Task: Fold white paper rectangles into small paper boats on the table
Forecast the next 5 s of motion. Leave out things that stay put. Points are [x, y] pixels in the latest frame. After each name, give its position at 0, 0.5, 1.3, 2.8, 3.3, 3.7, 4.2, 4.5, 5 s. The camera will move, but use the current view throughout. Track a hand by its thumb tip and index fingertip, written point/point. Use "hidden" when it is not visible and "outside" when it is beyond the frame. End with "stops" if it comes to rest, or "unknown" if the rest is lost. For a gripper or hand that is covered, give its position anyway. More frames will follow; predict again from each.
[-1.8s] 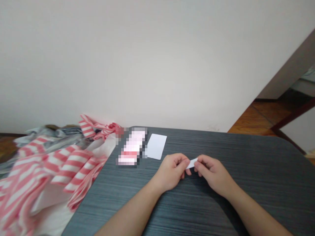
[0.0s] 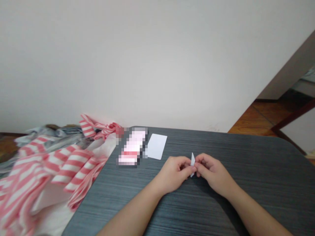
left hand: [195, 169]/[194, 176] [195, 168]/[194, 175] [189, 162]/[192, 163] [189, 163]/[191, 168] [190, 164]/[192, 169] [190, 165]/[193, 168] [191, 165]/[193, 169] [191, 165]/[192, 168] [188, 162]/[190, 164]

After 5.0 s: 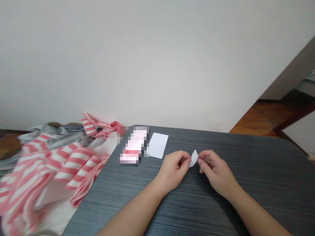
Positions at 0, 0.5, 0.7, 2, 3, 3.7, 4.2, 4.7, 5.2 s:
right hand: [199, 161]/[198, 160] [194, 162]/[196, 163] [196, 162]/[194, 161] [196, 164]/[191, 160] [197, 166]/[191, 163] [197, 164]/[191, 163] [199, 162]/[194, 165] stops

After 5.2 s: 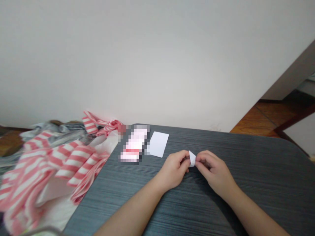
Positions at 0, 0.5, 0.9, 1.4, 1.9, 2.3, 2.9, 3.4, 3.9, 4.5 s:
small white paper boat: [192, 159] [193, 158] [193, 158] [194, 160] [195, 162] [196, 158] [193, 156] [193, 156] [193, 156] [212, 137]
left hand: [190, 161]/[193, 166] [190, 161]/[194, 166] [190, 161]/[194, 166] [192, 163]/[192, 169] [195, 165]/[194, 170] [190, 156]/[191, 151] [188, 152]/[188, 157] [187, 151]/[188, 155] [187, 150]/[187, 153] [189, 155]/[189, 154]
right hand: [198, 162]/[196, 165] [197, 162]/[195, 165] [197, 162]/[195, 165] [201, 159]/[197, 154] [198, 161]/[193, 155] [203, 159]/[200, 158] [203, 158]/[200, 160] [202, 159]/[200, 161] [202, 159]/[200, 159] [220, 143]/[218, 145]

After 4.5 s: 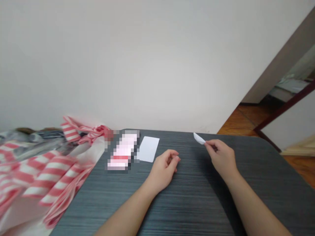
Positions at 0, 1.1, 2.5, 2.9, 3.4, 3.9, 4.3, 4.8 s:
small white paper boat: [199, 139] [225, 139] stops
white paper rectangle: [148, 149] [148, 149] [151, 142] [152, 143] [154, 141] [154, 142] [160, 140] [182, 161]
left hand: [179, 157]/[179, 156] [181, 160]/[182, 163] [158, 151]/[154, 150] [155, 150]/[154, 154] [150, 144]/[150, 147] [151, 147]/[151, 151] [152, 142]/[152, 143] [176, 155]/[171, 155]
right hand: [207, 144]/[205, 145] [227, 144]/[227, 145] [198, 167]/[194, 150] stops

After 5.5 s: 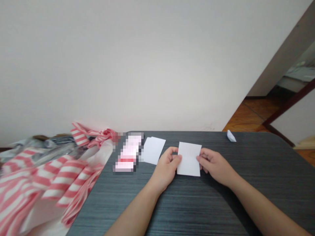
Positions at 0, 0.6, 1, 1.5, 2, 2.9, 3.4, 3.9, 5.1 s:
white paper rectangle: [189, 159] [191, 164] [190, 164] [193, 160] [193, 159] [192, 160] [192, 160] [192, 160] [195, 170]
left hand: [184, 155]/[181, 154] [181, 153]/[184, 153] [186, 159]/[183, 154] [187, 158]/[186, 159] [186, 159]/[186, 163] [185, 159]/[185, 165] [185, 159]/[185, 165] [186, 160]/[185, 163] [190, 166]/[188, 175]
right hand: [196, 158]/[195, 161] [200, 160]/[192, 161] [200, 159]/[192, 155] [197, 158]/[194, 154] [197, 159]/[194, 154] [197, 158]/[193, 154] [197, 158]/[193, 154] [197, 159]/[193, 154] [190, 161]/[190, 167]

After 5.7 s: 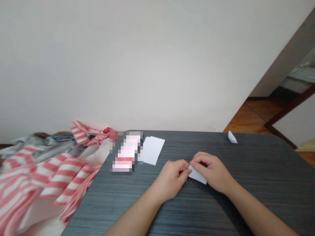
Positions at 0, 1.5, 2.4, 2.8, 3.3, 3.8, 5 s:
white paper rectangle: [197, 174] [196, 170] [196, 168] [194, 167] [194, 165] [192, 173] [193, 176]
left hand: [190, 169]/[188, 178] [189, 167]/[188, 173] [188, 165]/[188, 171] [187, 164]/[187, 169] [187, 164]/[186, 168] [188, 163]/[189, 164] [189, 166]/[188, 179]
right hand: [192, 163]/[191, 170] [195, 161]/[195, 168] [200, 159]/[201, 167] [201, 159]/[201, 166] [203, 159]/[204, 166] [199, 163]/[201, 170] [196, 163]/[197, 171]

